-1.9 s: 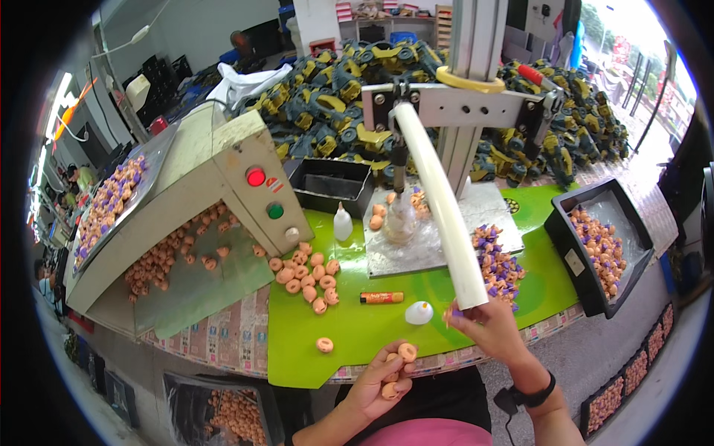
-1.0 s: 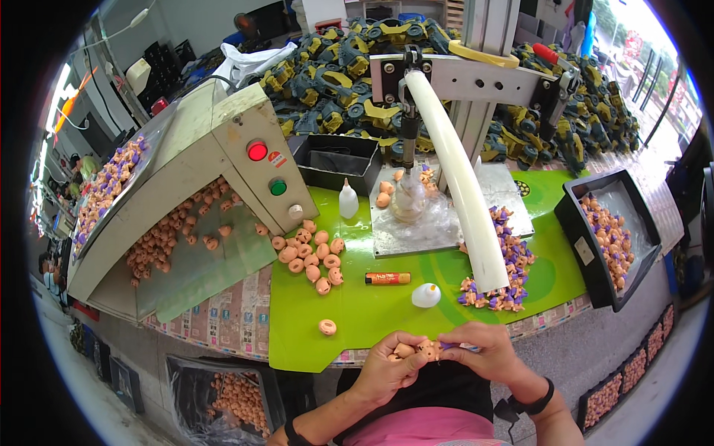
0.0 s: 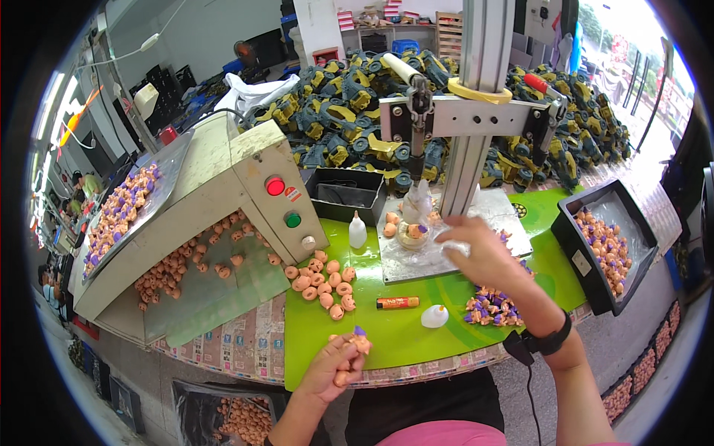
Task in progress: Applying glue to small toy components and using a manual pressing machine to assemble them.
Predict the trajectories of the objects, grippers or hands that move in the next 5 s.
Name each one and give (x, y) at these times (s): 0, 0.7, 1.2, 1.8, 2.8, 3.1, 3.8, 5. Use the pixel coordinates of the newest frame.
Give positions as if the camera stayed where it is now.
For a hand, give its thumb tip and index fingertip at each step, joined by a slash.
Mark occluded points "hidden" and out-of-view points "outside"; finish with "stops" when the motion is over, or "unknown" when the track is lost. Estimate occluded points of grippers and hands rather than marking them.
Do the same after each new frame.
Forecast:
glue bottle with yellow nozzle: (435, 317) (435, 317) (435, 317) (435, 317) (435, 317) (436, 319) (475, 350) (477, 346)
assembled peach and purple doll: (415, 231) (588, 231) hidden hidden hidden hidden hidden hidden
handful of peach doll heads: (344, 367) (339, 352) (394, 230) (394, 226) (378, 323) (387, 353) (401, 363) (403, 362)
purple and peach doll body: (359, 334) (363, 315) (416, 230) (415, 229) hidden hidden hidden hidden
left hand: (355, 348)/(364, 343) (343, 325)/(349, 319) (415, 236)/(412, 237) (414, 235)/(408, 229) (374, 304)/(390, 299) (376, 336)/(389, 324) (397, 348)/(412, 338) (398, 351)/(410, 339)
right hand: (449, 254)/(441, 241) (584, 242)/(584, 231) (551, 262)/(550, 254) (438, 132)/(442, 90) (447, 325)/(469, 276) (430, 331)/(438, 307) (456, 363)/(475, 342) (461, 358)/(479, 339)

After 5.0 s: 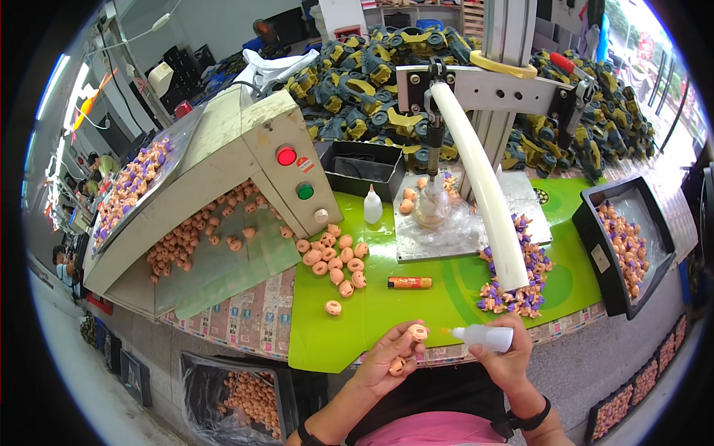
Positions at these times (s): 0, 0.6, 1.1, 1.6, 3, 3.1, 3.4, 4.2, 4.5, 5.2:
white press lever handle: (485, 182) (485, 182) (485, 182) (485, 182) (470, 22) (459, 15) (418, 40) stops
glue bottle with yellow nozzle: (485, 337) (433, 308) stops
handful of peach doll heads: (408, 347) (392, 347) (404, 355) (425, 359) (388, 364) (387, 365) (364, 362) (332, 313) hidden hidden
purple and peach doll body: hidden hidden hidden hidden hidden hidden (425, 210) (619, 231) hidden hidden
purple and peach doll body: hidden hidden hidden (456, 344) (408, 330) (406, 330) (369, 326) (343, 272) (404, 222) (423, 211)
left hand: (404, 335)/(418, 323) (385, 338)/(400, 321) (392, 339)/(415, 331) (424, 348)/(440, 334) (392, 340)/(407, 331) (393, 340)/(409, 331) (369, 336)/(381, 326) (347, 279)/(352, 272) (415, 233)/(409, 234) (429, 216)/(422, 209)
right hand: (468, 347)/(488, 329) (437, 322)/(443, 296) (483, 267)/(483, 260) (458, 354)/(456, 342) (456, 89)/(442, 56) (452, 43)/(439, 9) (466, 130)/(462, 117) (611, 237)/(611, 234) (610, 241)/(612, 231) (453, 93)/(466, 50)

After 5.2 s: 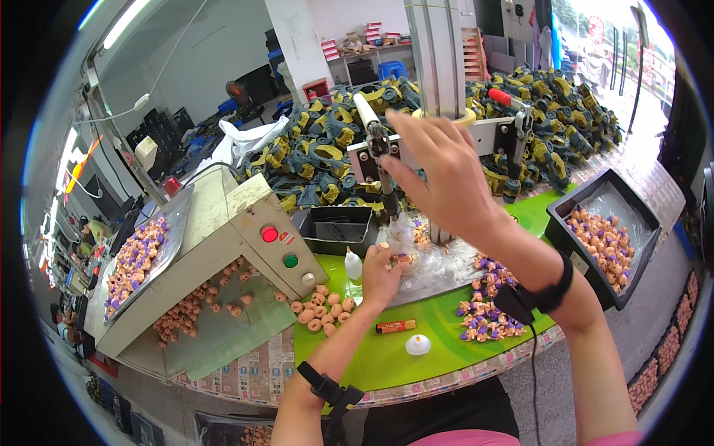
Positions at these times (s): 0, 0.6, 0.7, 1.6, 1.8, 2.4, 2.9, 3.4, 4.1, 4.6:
white press lever handle: (367, 111) (398, 237) (424, 239) stops
glue bottle with yellow nozzle: (417, 345) (417, 345) (417, 345) (453, 367) (459, 367) (452, 369) (459, 373) (435, 345) (415, 343) (415, 343)
handful of peach doll heads: hidden hidden hidden (394, 382) (398, 381) (400, 381) (400, 383) (397, 382) (400, 389) (414, 388)
left hand: (407, 262)/(400, 257) (404, 279)/(397, 265) (401, 290)/(394, 275) (388, 374)/(396, 360) (393, 371)/(401, 357) (397, 371)/(404, 360) (396, 373)/(402, 362) (395, 378)/(394, 362) (394, 385)/(397, 369) (409, 381)/(415, 366)
right hand: (395, 163)/(400, 122) (396, 330)/(390, 308) (421, 322)/(423, 284) (442, 382)/(446, 350) (445, 379)/(459, 355) (440, 380)/(453, 360) (447, 382)/(459, 364) (433, 355)/(439, 336) (465, 310)/(459, 305) (447, 370)/(442, 359)

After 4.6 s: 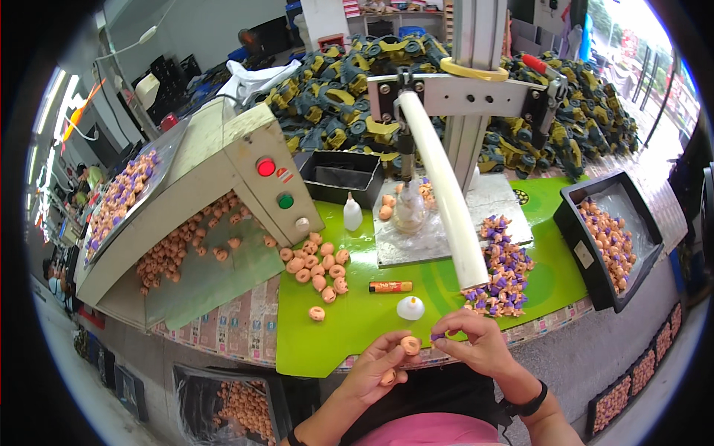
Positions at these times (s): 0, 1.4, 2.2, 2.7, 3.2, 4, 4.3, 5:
white press lever handle: (444, 186) (444, 186) (444, 186) (444, 186) (444, 186) (444, 186) (472, 61) (443, 186)
handful of peach doll heads: (402, 358) (399, 369) (329, 363) (325, 328) hidden hidden hidden (361, 316)
purple and peach doll body: hidden hidden (398, 216) (462, 218) hidden hidden hidden hidden
purple and peach doll body: (438, 336) (419, 338) (334, 320) (334, 281) (383, 226) (401, 217) (399, 213) hidden
left hand: (397, 349)/(405, 334) (401, 347)/(408, 339) (333, 332)/(339, 320) (332, 290)/(339, 284) (385, 234)/(386, 233) (407, 220)/(398, 212) (404, 221)/(397, 210) (359, 315)/(363, 304)
right hand: (439, 342)/(436, 329) (431, 333)/(431, 325) (432, 187)/(429, 175) (467, 236)/(456, 228) (591, 243)/(592, 235) (395, 72)/(415, 31) (386, 64)/(401, 14) (404, 324)/(413, 291)

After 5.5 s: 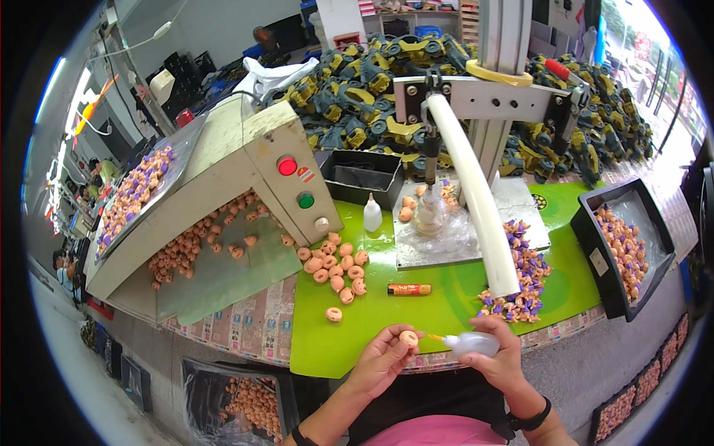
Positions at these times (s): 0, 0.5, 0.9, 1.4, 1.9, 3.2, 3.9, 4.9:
white press lever handle: (475, 192) (475, 192) (475, 192) (475, 192) (475, 192) (475, 192) (439, 32) (414, 51)
glue bottle with yellow nozzle: (474, 345) (469, 349) (466, 348) (473, 346) (419, 319) (422, 313) stops
handful of peach doll heads: (408, 339) (413, 340) (413, 341) (408, 340) (390, 341) (430, 357) (395, 344) (376, 270)
purple and peach doll body: hidden hidden hidden hidden hidden (443, 352) (400, 334) (372, 256)
left hand: (401, 340)/(410, 326) (405, 345)/(413, 330) (407, 346)/(413, 332) (403, 346)/(408, 330) (394, 356)/(387, 334) (425, 361)/(432, 347) (392, 348)/(390, 335) (376, 268)/(379, 256)
right hand: (456, 356)/(470, 327) (449, 363)/(468, 340) (449, 360)/(467, 339) (454, 354)/(472, 338) (421, 329)/(427, 305) (444, 356)/(447, 346) (433, 51)/(422, 19) (622, 237)/(624, 222)

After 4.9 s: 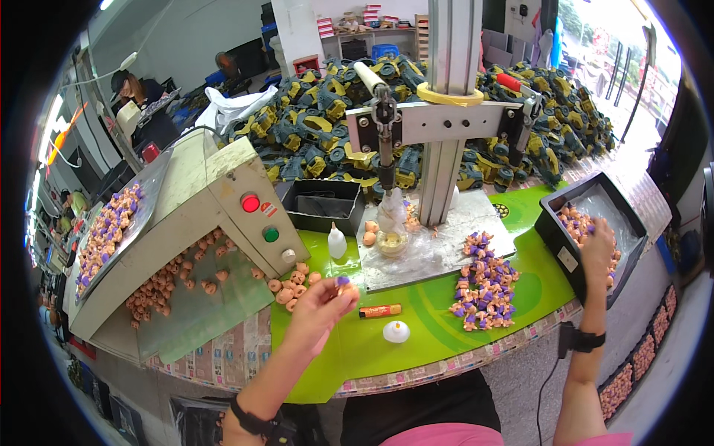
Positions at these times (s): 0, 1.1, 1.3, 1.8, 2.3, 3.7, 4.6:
white press lever handle: (370, 78) (478, 118) (430, 202) (441, 212) stops
glue bottle with yellow nozzle: (396, 331) (396, 331) (396, 331) (396, 331) (396, 331) (439, 357) (443, 362)
handful of peach doll heads: (348, 294) (390, 236) hidden hidden hidden hidden hidden
purple and peach doll body: (343, 282) (392, 232) hidden hidden hidden hidden hidden
handful of peach doll heads: hidden (279, 320) (279, 320) (295, 327) hidden (362, 358) (363, 355)
left hand: (348, 293)/(349, 281) (392, 250)/(384, 238) (384, 289)/(368, 257) (339, 330)/(321, 301) (319, 324)/(312, 314) (379, 359)/(382, 341) (382, 358)/(381, 343)
right hand: (591, 233)/(591, 218) (368, 108)/(372, 74) (416, 308)/(411, 270) (439, 344)/(438, 319) (435, 355)/(431, 336) (423, 370)/(438, 346) (430, 372)/(443, 351)

